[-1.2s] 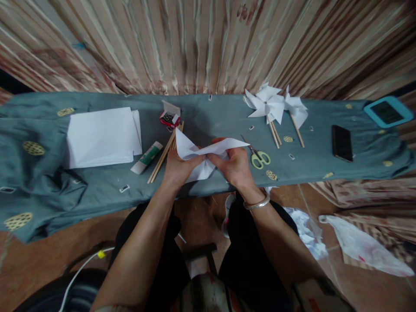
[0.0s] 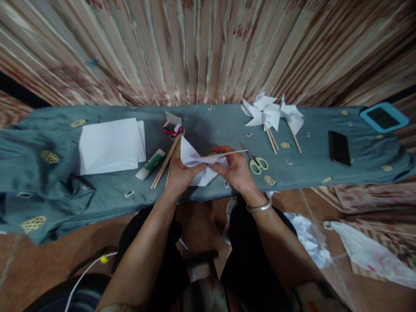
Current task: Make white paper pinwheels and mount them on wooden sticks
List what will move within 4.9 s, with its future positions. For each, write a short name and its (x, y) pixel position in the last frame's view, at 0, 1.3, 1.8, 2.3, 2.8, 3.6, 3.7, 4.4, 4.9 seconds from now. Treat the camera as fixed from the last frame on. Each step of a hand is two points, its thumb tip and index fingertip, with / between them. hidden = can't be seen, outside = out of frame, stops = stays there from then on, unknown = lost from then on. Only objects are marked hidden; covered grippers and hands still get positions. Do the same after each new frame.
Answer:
white paper pinwheel: (205, 164) (208, 165) (209, 168) (207, 168) (217, 165) (220, 178) (220, 178) (228, 178) (238, 174)
wooden stick: hidden hidden hidden hidden hidden hidden hidden (201, 169) (211, 173)
small metal thumbtack: hidden (208, 165) (210, 168) (209, 169) (219, 165) (222, 177) (222, 177) hidden hidden
left hand: (207, 165)/(201, 159) (209, 167)/(203, 160) (212, 170)/(205, 165) (209, 171)/(204, 166) (194, 162)/(194, 157) (174, 150)/(172, 150) (174, 150)/(172, 151) (210, 169)/(205, 163) (217, 173)/(213, 173)
right hand: (209, 164)/(210, 152) (209, 170)/(210, 157) (212, 169)/(213, 160) (210, 172)/(212, 163) (220, 166)/(222, 158) (225, 179)/(224, 168) (225, 179)/(224, 168) (237, 178)/(236, 164) (245, 170)/(244, 157)

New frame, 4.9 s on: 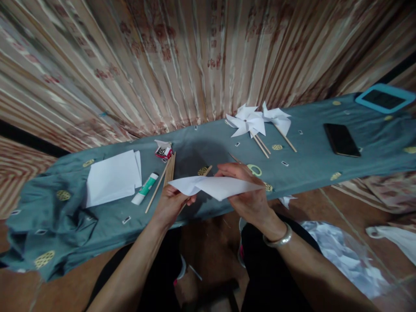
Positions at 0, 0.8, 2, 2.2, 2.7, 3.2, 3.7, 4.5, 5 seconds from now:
white paper pinwheel: (214, 186) (214, 190) (214, 187) (214, 188) (214, 191) (214, 192) (215, 186) (218, 200) (217, 200)
wooden stick: (194, 190) (194, 191) (193, 194) (190, 194) (189, 193) (190, 194) (189, 195) (179, 199) (175, 201)
left hand: (199, 189)/(197, 189) (196, 189)/(193, 199) (196, 193)/(193, 202) (193, 194)/(192, 198) (192, 194)/(190, 206) (192, 195)/(192, 203) (195, 194)/(192, 203) (180, 199)/(192, 196) (180, 201)/(191, 199)
right hand: (223, 182)/(216, 170) (222, 184)/(217, 171) (216, 185)/(217, 169) (215, 186)/(216, 171) (218, 186)/(216, 173) (217, 187)/(215, 174) (214, 186)/(217, 170) (210, 197)/(207, 183) (208, 199)/(207, 183)

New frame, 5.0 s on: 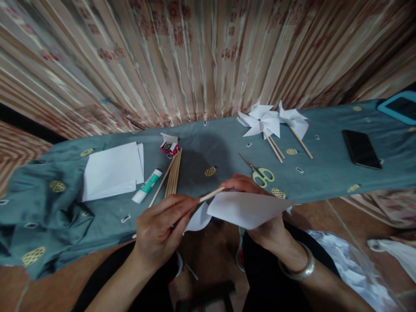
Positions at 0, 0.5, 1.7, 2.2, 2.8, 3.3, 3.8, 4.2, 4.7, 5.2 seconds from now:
white paper pinwheel: (234, 209) (232, 210) (214, 182) (212, 179) (210, 184) (209, 179) (208, 194) (218, 193) (223, 188) (222, 187)
wooden stick: (186, 207) (184, 209) (189, 191) (187, 191) (186, 193) (182, 188) (188, 179) (195, 181) (196, 187) (195, 188)
left hand: (192, 208)/(204, 205) (191, 212)/(201, 206) (185, 195)/(189, 193) (185, 195)/(189, 194) (185, 197)/(190, 195) (183, 192)/(186, 190) (185, 192)/(186, 195) (185, 193)/(183, 210) (192, 196)/(189, 203) (192, 197)/(190, 205)
right hand: (222, 207)/(223, 189) (223, 206)/(221, 191) (218, 179)/(215, 173) (218, 174)/(215, 166) (218, 181)/(215, 175) (217, 180)/(214, 167) (219, 191)/(212, 185) (226, 186)/(219, 181) (229, 183)/(225, 178) (228, 183)/(225, 178)

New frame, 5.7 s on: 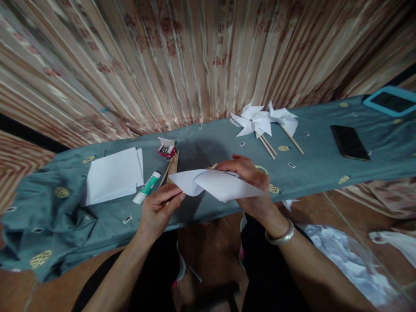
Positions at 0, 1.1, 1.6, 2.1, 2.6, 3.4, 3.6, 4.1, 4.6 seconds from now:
white paper pinwheel: (214, 184) (209, 185) (201, 185) (200, 184) (196, 182) (195, 186) (196, 185) (199, 189) (200, 185)
wooden stick: (190, 185) (181, 193) (169, 198) (165, 200) (168, 188) (168, 190) (168, 191) (155, 197) (159, 197)
left hand: (187, 194)/(189, 197) (179, 196)/(185, 193) (190, 196)/(191, 188) (201, 194)/(192, 186) (194, 181)/(189, 182) unknown
right hand: (220, 180)/(217, 173) (219, 182)/(210, 173) (211, 182)/(202, 177) (208, 180)/(203, 177) (203, 179)/(199, 175) (200, 184)/(196, 180) (202, 184)/(197, 180) (204, 190)/(197, 185) (205, 186)/(199, 184)

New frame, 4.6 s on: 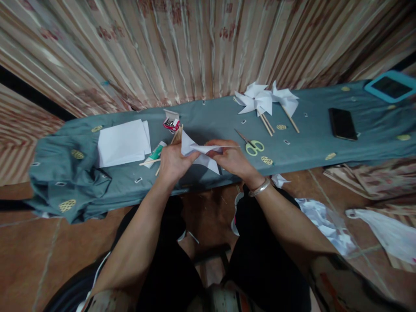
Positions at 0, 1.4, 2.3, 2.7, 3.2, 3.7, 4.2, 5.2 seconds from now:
white paper pinwheel: (202, 152) (201, 150) (218, 138) (217, 139) (211, 139) (209, 139) (205, 134) (206, 135)
wooden stick: (166, 159) (170, 163) (190, 147) (193, 145) (173, 156) stops
left hand: (198, 150)/(190, 154) (198, 154)/(193, 153) (195, 149)/(201, 143) (197, 144)/(202, 133) (212, 140)/(208, 139) (207, 139)/(205, 139) (206, 133)/(203, 133) (210, 138)/(207, 137)
right hand: (207, 151)/(202, 150) (207, 148)/(203, 145) (221, 140)/(221, 136) (218, 139)/(219, 136) (211, 140)/(211, 137) (209, 138)/(209, 136) (223, 130)/(222, 128) (211, 138)/(212, 138)

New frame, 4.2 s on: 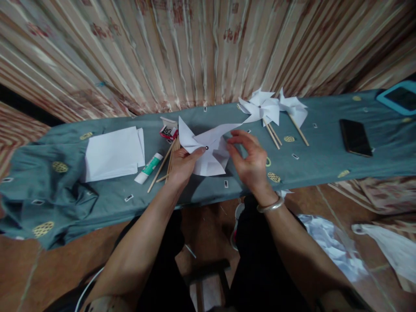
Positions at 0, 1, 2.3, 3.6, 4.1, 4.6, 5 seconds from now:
small metal thumbtack: (207, 148) (211, 152) hidden (217, 158) stops
right hand: (227, 145)/(225, 143) (213, 154)/(214, 153) (228, 162)/(225, 158) (218, 159)/(219, 161) stops

